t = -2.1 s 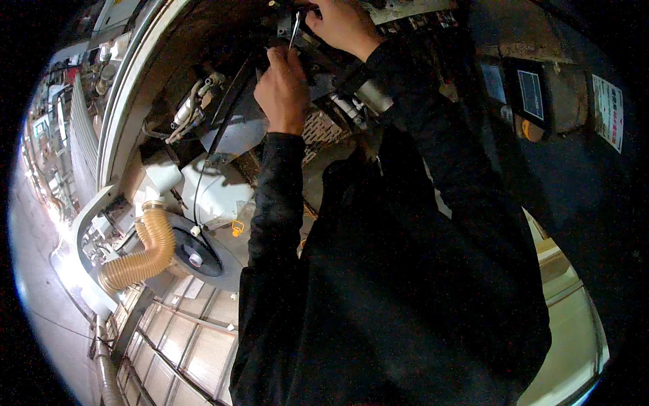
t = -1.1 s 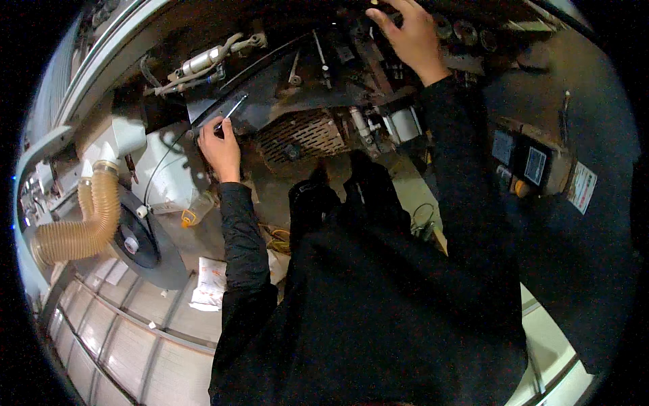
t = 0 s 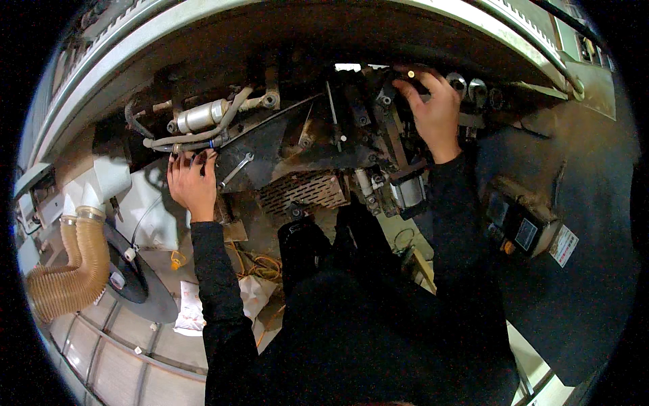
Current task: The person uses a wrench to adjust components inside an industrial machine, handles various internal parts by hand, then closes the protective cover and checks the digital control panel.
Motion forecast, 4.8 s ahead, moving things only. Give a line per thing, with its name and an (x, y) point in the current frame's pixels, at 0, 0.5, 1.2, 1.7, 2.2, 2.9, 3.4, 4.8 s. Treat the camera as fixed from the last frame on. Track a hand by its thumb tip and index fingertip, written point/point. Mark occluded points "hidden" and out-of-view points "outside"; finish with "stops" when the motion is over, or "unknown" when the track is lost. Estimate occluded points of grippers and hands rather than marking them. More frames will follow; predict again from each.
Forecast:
left hand: (208, 154)/(201, 151) (206, 158)/(196, 155) (212, 160)/(204, 158) (221, 157)/(212, 157) (214, 167)/(200, 163) (307, 169)/(303, 157) (382, 70)/(365, 62) (383, 65)/(377, 58)
right hand: (400, 82)/(403, 71) (431, 82)/(430, 72) (435, 120)/(437, 110) (415, 124)/(424, 110) (400, 86)/(403, 76) (408, 81)/(413, 65) (418, 103)/(424, 85) (401, 78)/(410, 67)

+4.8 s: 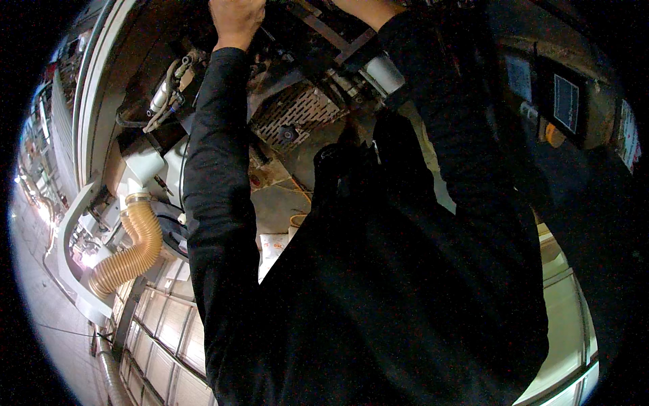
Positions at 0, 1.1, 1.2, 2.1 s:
left hand: outside outside outside (195, 116)/(189, 117)
right hand: outside outside outside (396, 32)/(394, 25)

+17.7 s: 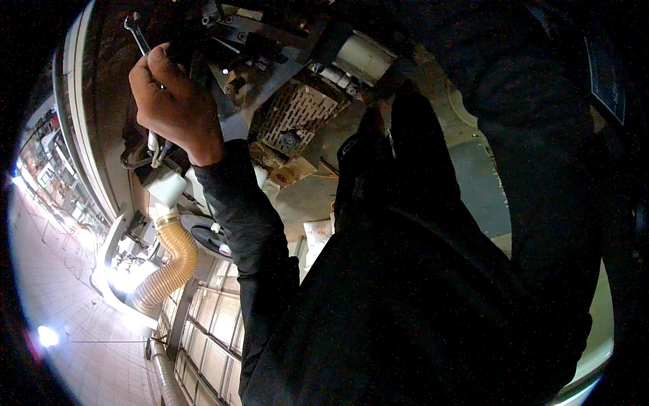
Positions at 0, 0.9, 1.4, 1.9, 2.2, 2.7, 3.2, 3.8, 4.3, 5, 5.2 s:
silver wrench: (144, 47) (162, 59) (173, 76) (191, 41) (182, 55) (219, 34) (224, 3) hidden hidden hidden hidden
left hand: (163, 47)/(168, 49) (185, 64)/(184, 63) (184, 82)/(193, 72) (186, 33)/(189, 31) (180, 47)/(185, 42) (223, 32)/(220, 38) (224, 7)/(214, 17) outside outside outside outside

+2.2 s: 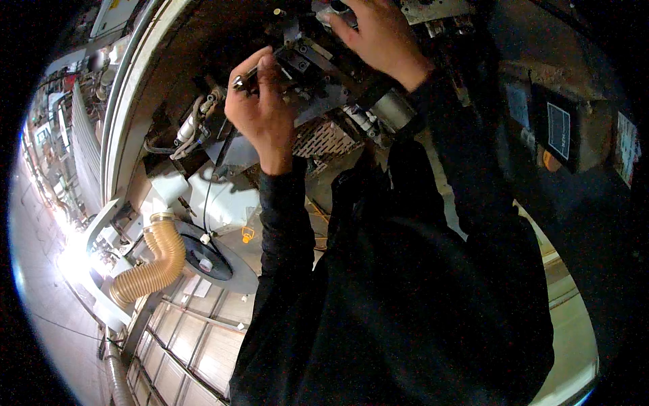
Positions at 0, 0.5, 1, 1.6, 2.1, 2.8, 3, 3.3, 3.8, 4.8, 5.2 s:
silver wrench: (262, 65) (291, 59) (301, 34) hidden hidden hidden hidden (255, 137) stops
left hand: (268, 58)/(268, 55) (300, 59)/(293, 63) (302, 38)/(290, 43) outside/(274, 6) outside outside (320, 15)/(309, 13) (242, 142)/(248, 139) (240, 133)/(225, 134) (235, 138)/(229, 141) (242, 131)/(235, 136)
right hand: (324, 18)/outside (326, 36)/(320, 13) (315, 23)/(311, 7) (310, 23)/(312, 10) (314, 23)/(319, 11) (335, 26)/(328, 7) (354, 20)/(352, 4) outside outside outside outside

